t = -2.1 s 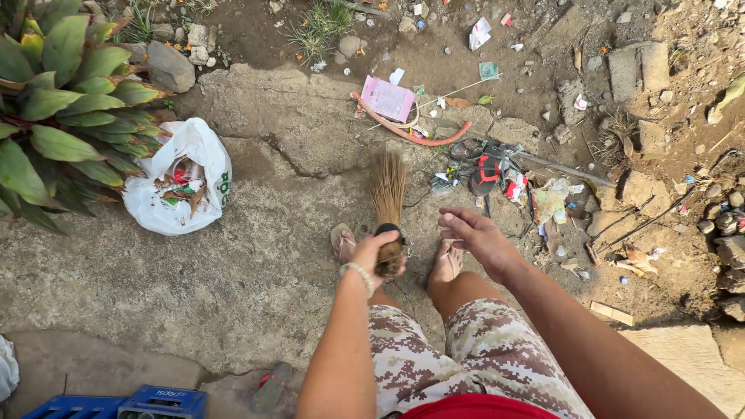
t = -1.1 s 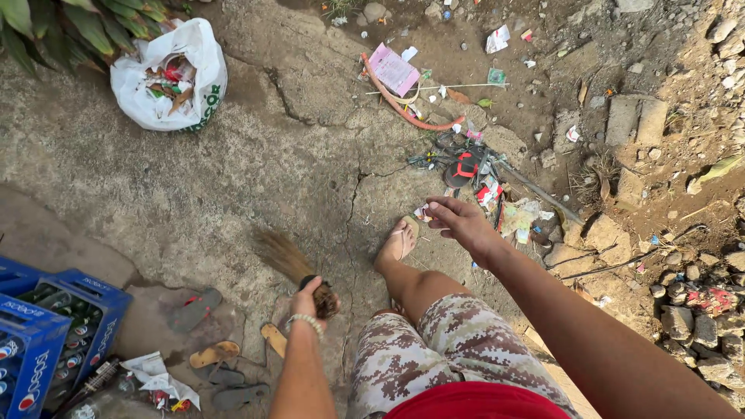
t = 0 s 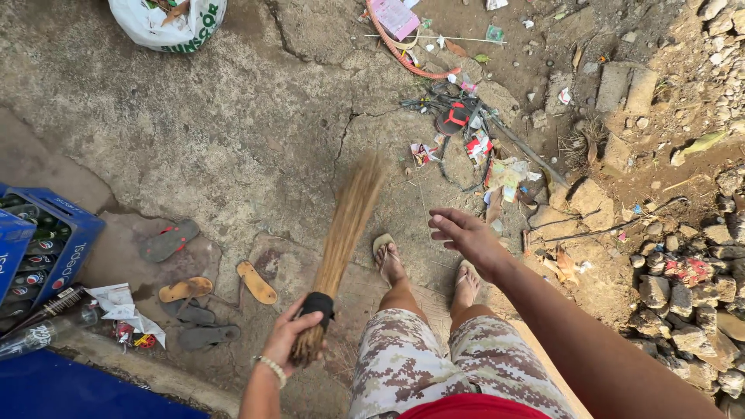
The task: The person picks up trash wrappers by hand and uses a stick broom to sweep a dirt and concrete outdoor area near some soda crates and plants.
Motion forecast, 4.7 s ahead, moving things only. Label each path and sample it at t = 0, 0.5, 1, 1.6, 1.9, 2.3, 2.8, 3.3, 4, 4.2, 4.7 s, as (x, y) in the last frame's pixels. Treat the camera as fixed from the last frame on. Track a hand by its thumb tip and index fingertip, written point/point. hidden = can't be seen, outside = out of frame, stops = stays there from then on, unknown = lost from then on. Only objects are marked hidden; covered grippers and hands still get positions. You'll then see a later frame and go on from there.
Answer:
stick broom with black binding: (341, 250) (402, 221) (411, 243) (390, 304) (377, 340) (433, 252) (316, 274) (372, 195) (360, 151) (362, 140) (363, 118)
small red and white wrapper: (423, 152) (432, 143) (508, 127) stops
left hand: (321, 312)/(311, 290) (402, 261)/(393, 246) (416, 277)/(406, 265) (415, 321)/(416, 326) (388, 396)/(378, 378) (454, 291)/(444, 280) (351, 289)/(341, 291) (376, 227)/(374, 223) (361, 157)/(365, 172) (362, 144)/(365, 158) (366, 120)/(365, 135)
right hand: (440, 219)/(431, 213) (457, 234)/(448, 226) (466, 237)/(455, 229) (489, 238)/(479, 229) (476, 232)/(465, 226) (453, 239)/(445, 232) (434, 232)/(427, 225) (435, 165)/(430, 156) (495, 70)/(480, 74) (503, 61)/(489, 66) (523, 49)/(513, 57)

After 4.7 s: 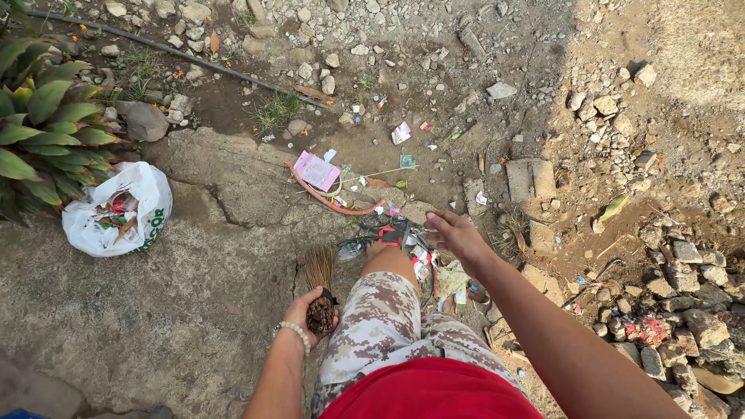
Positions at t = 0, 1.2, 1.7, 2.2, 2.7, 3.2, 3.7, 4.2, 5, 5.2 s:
stick broom with black binding: (319, 285) (291, 296) (291, 311) (351, 303) (330, 258) (282, 240) (223, 245) (268, 194) (306, 137) (220, 147)
left hand: (321, 289)/(324, 297) (294, 306)/(301, 313) (298, 322)/(303, 329) (383, 305)/(379, 317) (338, 308)/(324, 295) (310, 246)/(305, 255) (228, 276)/(222, 275) (247, 234)/(250, 231) (278, 181)/(277, 171) (231, 174)/(222, 177)
right hand: (430, 216)/(430, 213) (402, 223)/(401, 222) (410, 236)/(408, 234) (417, 236)/(411, 233) (392, 232)/(390, 230) (369, 205)/(374, 205) (319, 189)/(324, 194) (304, 169)/(311, 173) (304, 107)/(312, 117) (305, 101)/(312, 111)

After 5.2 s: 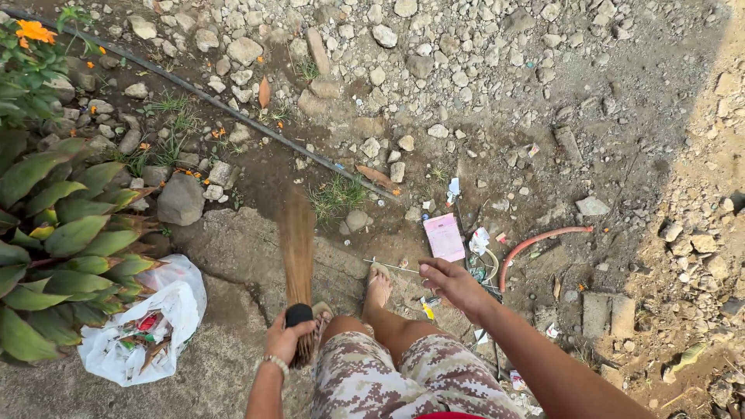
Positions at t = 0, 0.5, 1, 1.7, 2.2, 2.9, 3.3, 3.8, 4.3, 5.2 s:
stick broom with black binding: (298, 274) (336, 239) (341, 220) (369, 214) (351, 208) (356, 203) (338, 189) (215, 182) (228, 206) (212, 206)
left hand: (313, 324)/(294, 309) (303, 294)/(296, 271) (317, 262)/(312, 235) (346, 251)/(340, 231) (324, 241)/(319, 225) (360, 242)/(346, 231) (314, 231)/(310, 217) (228, 202)/(229, 206) (230, 240)/(227, 240) (220, 233)/(220, 237)
right hand: (424, 269)/(420, 263) (397, 233)/(397, 226) (381, 213)/(384, 211) (388, 201)/(391, 203) (392, 205)/(394, 207) (389, 193)/(391, 195) (368, 174)/(372, 175) (325, 183)/(331, 185) (295, 174)/(304, 175) (262, 163)/(273, 164)

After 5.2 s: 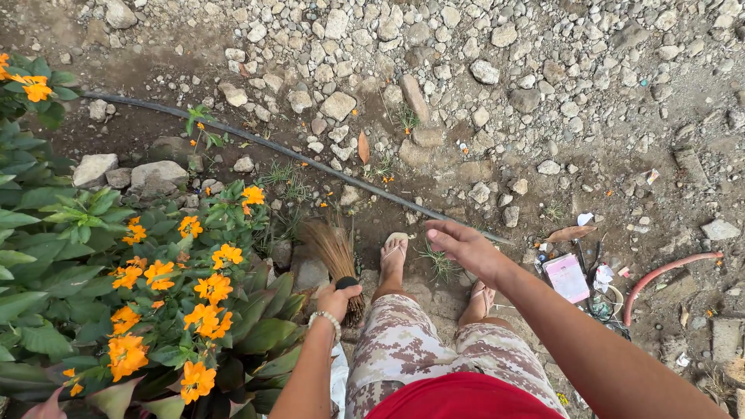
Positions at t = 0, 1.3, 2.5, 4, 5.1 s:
stick broom with black binding: (338, 258) (309, 214) (323, 173) (412, 210) (549, 314)
left hand: (353, 289)/(347, 290) (291, 271)/(276, 254) (341, 197)/(328, 198) (371, 242)/(366, 217) (503, 342)/(498, 308)
right hand: (431, 234)/(425, 226) (432, 230)/(428, 226) (409, 214)/(411, 191) (433, 249)/(451, 203) (578, 272)/(595, 241)

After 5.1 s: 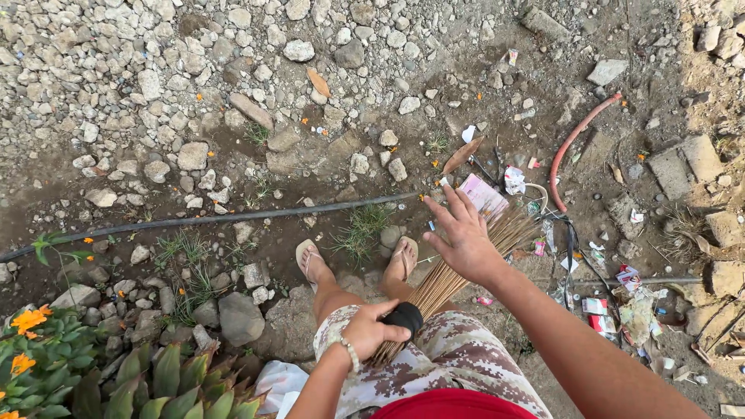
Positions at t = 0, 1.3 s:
stick broom with black binding: (445, 280) (376, 276)
left hand: (406, 336)/(399, 300) (345, 336)/(340, 313)
right hand: (426, 237)/(427, 199) (388, 233)/(392, 194)

